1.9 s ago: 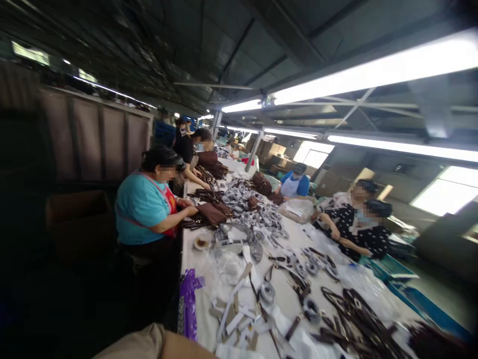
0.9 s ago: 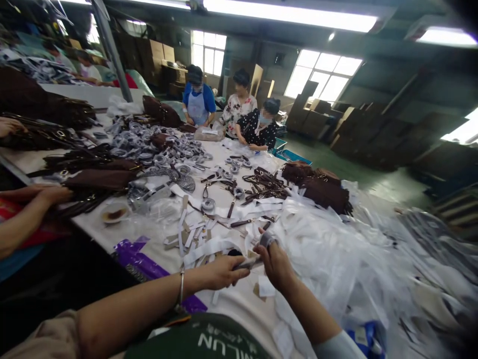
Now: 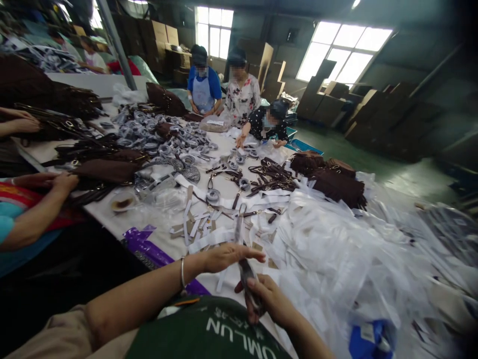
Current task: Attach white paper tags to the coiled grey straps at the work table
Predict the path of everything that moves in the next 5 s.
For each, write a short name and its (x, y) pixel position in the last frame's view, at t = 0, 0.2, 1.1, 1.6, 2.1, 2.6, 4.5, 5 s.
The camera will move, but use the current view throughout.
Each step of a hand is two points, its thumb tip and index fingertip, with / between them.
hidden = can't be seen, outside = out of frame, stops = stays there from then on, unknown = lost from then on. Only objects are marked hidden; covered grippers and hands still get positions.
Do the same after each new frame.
coiled grey strap: (249, 281) (257, 284) (220, 252) (203, 229) (211, 226) (210, 237) (235, 256) (240, 267)
white paper tag strip: hidden hidden hidden hidden (260, 222) (260, 226) (263, 255) (257, 259)
left hand: (247, 245)/(263, 253) (253, 259)/(264, 260) (217, 246)/(218, 236) (201, 221)/(200, 218) (209, 219)/(209, 216) (208, 231)/(210, 224) (233, 248)/(236, 238) (236, 259)/(241, 244)
right hand: (249, 278)/(239, 291) (261, 266)/(243, 282) (228, 241)/(226, 240) (253, 214)/(256, 214) (267, 225)/(264, 226) (257, 239)/(254, 232) (254, 267)/(252, 261) (243, 267)/(240, 272)

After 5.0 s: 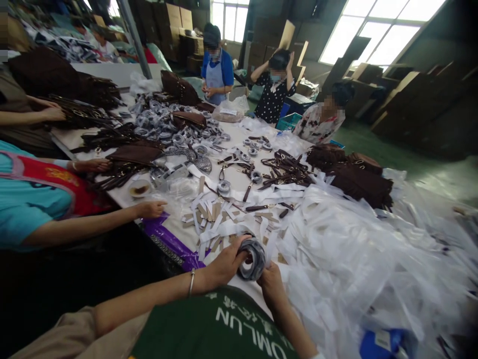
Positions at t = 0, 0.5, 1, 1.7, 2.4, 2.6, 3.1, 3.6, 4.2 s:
coiled grey strap: (251, 259) (242, 257) (244, 242) (253, 240) (252, 241) (253, 242) (255, 240) (258, 240) (262, 246)
white paper tag strip: (269, 253) (267, 259) (249, 269) (255, 254) stops
left hand: (247, 251)/(252, 237) (238, 250)/(245, 238) (238, 239)/(243, 227) (244, 238)/(251, 226) (245, 237)/(251, 225) (245, 237)/(252, 226) (248, 238)/(256, 227) (250, 238)/(257, 228) (255, 243)/(260, 232)
right hand: (253, 260)/(251, 264) (271, 261)/(259, 258) (264, 268)/(261, 282) (262, 258)/(259, 268) (260, 259)/(253, 266) (260, 258)/(253, 267) (260, 257)/(254, 264) (264, 254)/(257, 258) (259, 250)/(255, 254)

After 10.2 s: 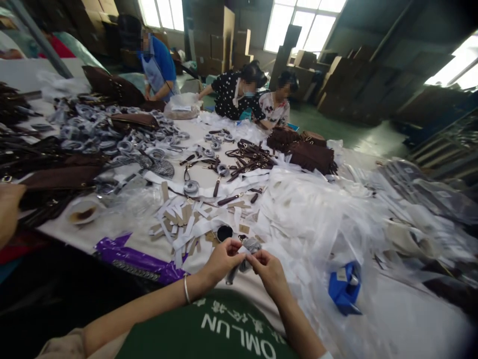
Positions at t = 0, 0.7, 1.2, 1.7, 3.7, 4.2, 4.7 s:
coiled grey strap: (249, 252) (220, 241) (228, 251) (222, 252) (214, 257) (153, 161) hidden
white paper tag strip: (244, 251) (217, 243) (230, 247) hidden hidden hidden hidden
left hand: (248, 257)/(243, 250) (216, 252)/(217, 245) (221, 257)/(224, 247) (222, 265)/(222, 244) (215, 252)/(220, 243) (159, 153)/(161, 154) (211, 183)/(210, 183)

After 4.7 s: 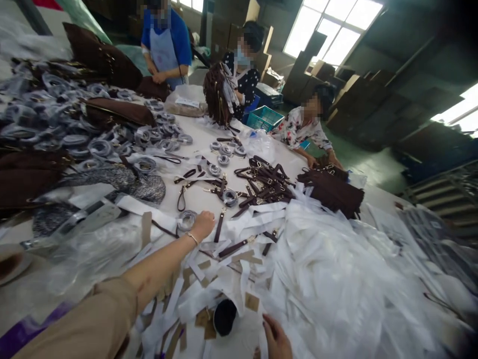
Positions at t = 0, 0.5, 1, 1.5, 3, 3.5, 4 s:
brown wrist strap with clasp: (219, 227) (216, 214) (236, 244) (249, 197) hidden hidden hidden
brown wrist strap with clasp: (232, 248) (232, 248) (231, 250) (247, 200) hidden hidden hidden
brown wrist strap with clasp: (270, 236) (267, 232) (286, 238) (274, 230) hidden hidden hidden
pile of brown straps: (264, 183) (264, 183) (264, 183) (264, 183) (266, 181) (265, 175) (261, 173)
left hand: (215, 223)/(213, 221) (215, 218)/(218, 217) (228, 251)/(231, 247) (256, 190)/(252, 188) unknown
right hand: (265, 310)/(264, 304) (269, 234)/(266, 229) (292, 243)/(286, 242) (274, 236)/(271, 240) (255, 197)/(258, 183) (269, 183)/(268, 170) (272, 181)/(274, 171)

